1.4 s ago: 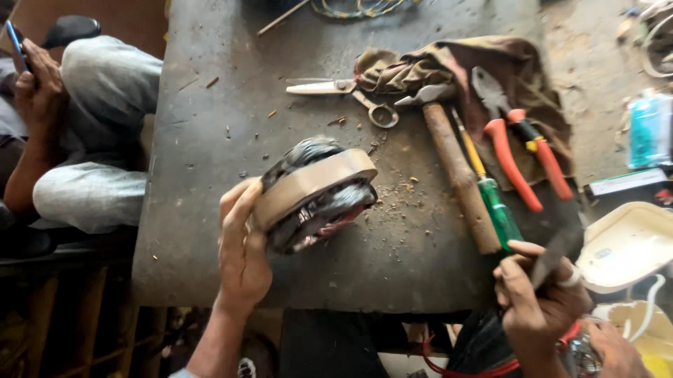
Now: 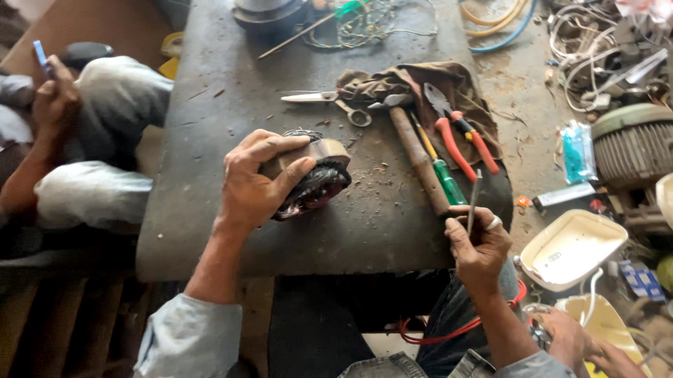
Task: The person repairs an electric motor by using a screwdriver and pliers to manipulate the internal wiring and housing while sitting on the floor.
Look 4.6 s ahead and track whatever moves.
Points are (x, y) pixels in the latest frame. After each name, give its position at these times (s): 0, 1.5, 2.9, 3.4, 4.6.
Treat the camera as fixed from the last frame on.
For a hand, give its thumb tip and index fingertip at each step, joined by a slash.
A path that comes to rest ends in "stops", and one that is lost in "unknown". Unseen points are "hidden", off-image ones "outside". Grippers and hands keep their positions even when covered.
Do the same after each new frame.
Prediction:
ring-shaped motor stator with windings: (307, 176) (337, 144) (344, 146) (348, 144) (320, 133)
flat metal blade: (473, 205) (343, 158) (386, 189) (371, 176) (459, 215)
left hand: (306, 161)/(297, 137) (327, 123)/(323, 103) (317, 126)/(315, 109) (327, 129)/(321, 112) (283, 93)/(290, 88)
right hand: (450, 221)/(454, 212) (351, 184)/(343, 155) (399, 238)/(398, 195) (386, 217)/(384, 181) (454, 240)/(470, 209)

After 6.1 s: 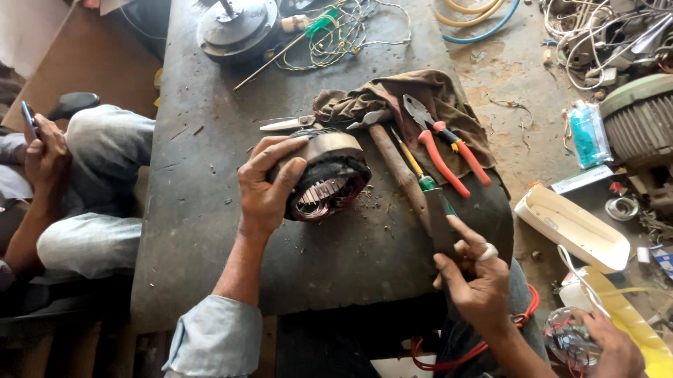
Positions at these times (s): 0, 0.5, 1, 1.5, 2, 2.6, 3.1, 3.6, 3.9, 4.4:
ring-shaped motor stator with windings: (324, 175) (325, 172) (327, 170) (326, 160) (318, 149) (331, 150) (321, 138) (338, 138) (347, 131) (303, 123)
flat metal blade: (442, 233) (331, 191) (323, 193) (362, 239) (408, 261) (424, 261) (383, 239) (376, 198) (384, 209) (388, 204)
left hand: (305, 162)/(302, 141) (311, 161)/(308, 139) (313, 159)/(308, 136) (307, 139)/(307, 122) (308, 141)/(274, 128) (347, 142)/(296, 113) (312, 86)/(302, 91) (339, 87)/(316, 85) (383, 86)/(357, 78) (329, 66)/(314, 62)
right hand: (436, 260)/(449, 221) (335, 213)/(330, 188) (343, 229)/(333, 204) (374, 273)/(369, 225) (422, 297)/(416, 249) (433, 303)/(432, 251) (401, 272)/(403, 230) (397, 232)/(392, 198) (405, 244)/(402, 212) (414, 242)/(409, 210)

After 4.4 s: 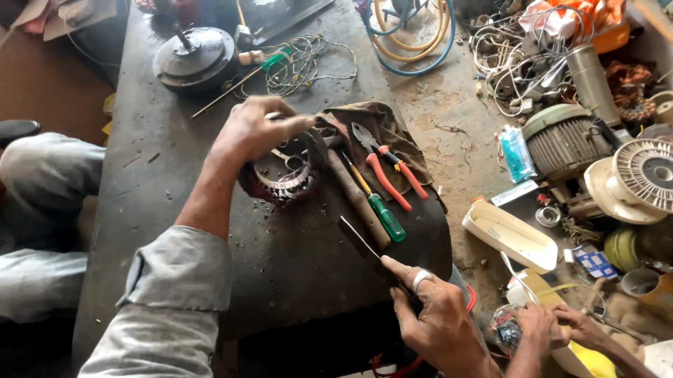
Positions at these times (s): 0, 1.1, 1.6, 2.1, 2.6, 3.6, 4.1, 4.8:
ring-shaped motor stator with windings: (280, 168) (309, 163) (318, 165) (314, 167) (309, 173) (303, 168) stops
flat metal blade: (368, 252) (358, 255) (352, 247) (356, 237) (351, 221) (362, 275) (353, 243) (353, 239)
red-handled pliers: (384, 161) (384, 161) (384, 161) (384, 161) (384, 161) (385, 158) (411, 179) (434, 309)
left hand: (310, 119)/(294, 113) (337, 155)/(328, 123) (357, 147)/(339, 118) (351, 149)/(331, 121) (347, 148)/(327, 124) (374, 290)/(386, 267) (364, 264)/(372, 255) (360, 264)/(368, 246)
right hand: (394, 290)/(388, 258) (386, 294)/(379, 262) (379, 287)/(371, 256) (383, 279)/(374, 248) (373, 258)/(364, 232) (393, 184)/(401, 171) (420, 191)/(415, 182) (405, 339)/(426, 306)

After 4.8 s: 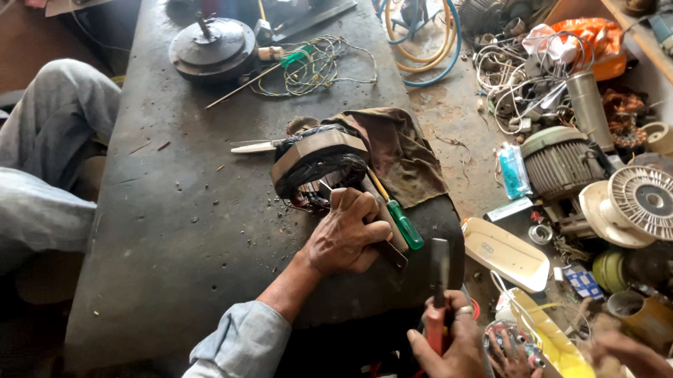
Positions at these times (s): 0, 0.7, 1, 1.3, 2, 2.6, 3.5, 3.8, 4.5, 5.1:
flat metal blade: (368, 231) (361, 220) (350, 230) (354, 226) hidden hidden (339, 247) (362, 220) (348, 219) (350, 214)
red-handled pliers: (437, 305) (409, 293) (407, 291) (404, 277) (497, 237) outside hidden hidden outside outside
wooden-handled hammer: (383, 212) (383, 212) (383, 212) (383, 212) (383, 212) (383, 212) (383, 212) (383, 212) (377, 185) (432, 206)
left hand: (374, 255)/(384, 238) (368, 258)/(365, 240) (366, 254)/(358, 238) (365, 252)/(359, 236) (262, 96)/(260, 88) (311, 146)/(304, 148) (389, 288)/(355, 286) (405, 238)/(379, 242) (391, 230)/(366, 238) (386, 221)/(360, 232)
right hand: (412, 333)/(433, 300) (401, 308)/(414, 294) (397, 307)/(415, 303) (397, 300)/(413, 277) (485, 226)/(501, 208) (595, 366)/(570, 369) (577, 342)/(554, 348) (546, 335)/(533, 329) (389, 220)/(398, 190) (444, 222)/(431, 221)

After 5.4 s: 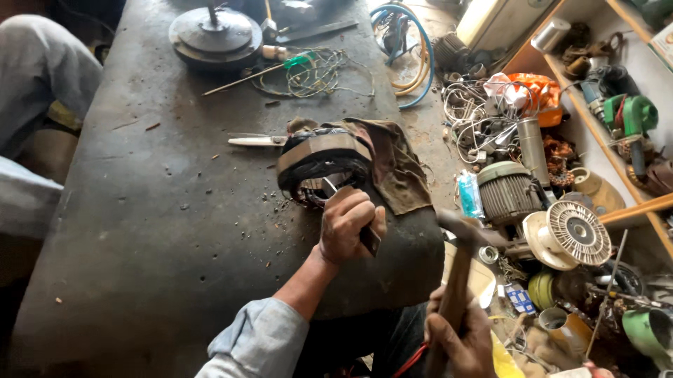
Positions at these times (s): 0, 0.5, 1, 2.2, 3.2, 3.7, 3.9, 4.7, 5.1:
ring-shaped motor stator with windings: (324, 166) (324, 166) (324, 166) (324, 166) (324, 166) (324, 166) (324, 166) (331, 147) (328, 154)
flat metal blade: (352, 218) (351, 220) (351, 220) (351, 212) hidden hidden hidden (267, 124) (258, 132)
wooden-handled hammer: (454, 289) (421, 293) (458, 329) (436, 265) (434, 172) stops
green-handled screwdriver with yellow shaft: (383, 195) (383, 195) (383, 195) (383, 195) (383, 195) (383, 195) (383, 195) (380, 221) (348, 187)
left hand: (381, 208)/(363, 222) (384, 211)/(364, 225) (374, 211)/(361, 224) (376, 209)/(366, 219) (302, 147)/(306, 143) (313, 128)/(321, 123) (329, 63)/(323, 65) (359, 104)/(326, 92) (358, 116)/(324, 99)
right hand: (432, 310)/(434, 287) (412, 331)/(422, 308) (434, 327)/(423, 315) (425, 278)/(422, 272) (371, 246)/(376, 239) (370, 245)/(374, 238) (356, 243)/(366, 225) (384, 238)/(387, 213) (345, 192)/(348, 179)

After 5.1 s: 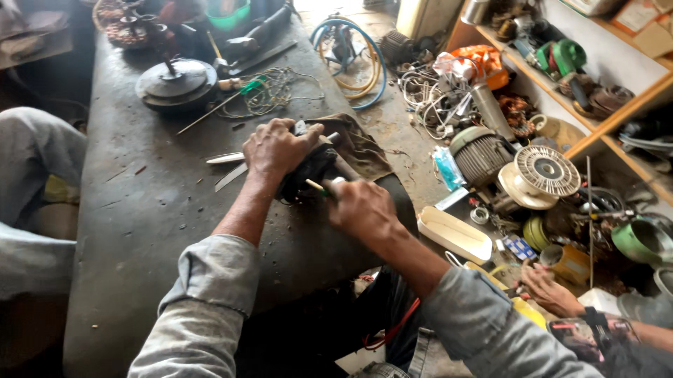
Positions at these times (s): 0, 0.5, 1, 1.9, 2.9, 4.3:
ring-shaped motor stator with windings: (306, 170) (310, 169) (307, 165) (301, 153) (304, 165) (290, 164)
flat metal blade: (244, 168) (246, 177) (238, 179) hidden (381, 276) (322, 185)
green-handled screwdriver with yellow shaft: (328, 193) (343, 194) (334, 191) (365, 181) stops
left hand: (322, 131)/(293, 125) (321, 127)/(289, 123) (313, 122)/(286, 122) (325, 207)/(324, 194) (334, 126)/(307, 116) (305, 124)/(292, 133)
right hand: (326, 198)/(328, 187) (348, 207)/(349, 199) (338, 201)/(340, 194) (360, 214)/(337, 214) (395, 304)/(385, 272) (339, 208)/(336, 201)

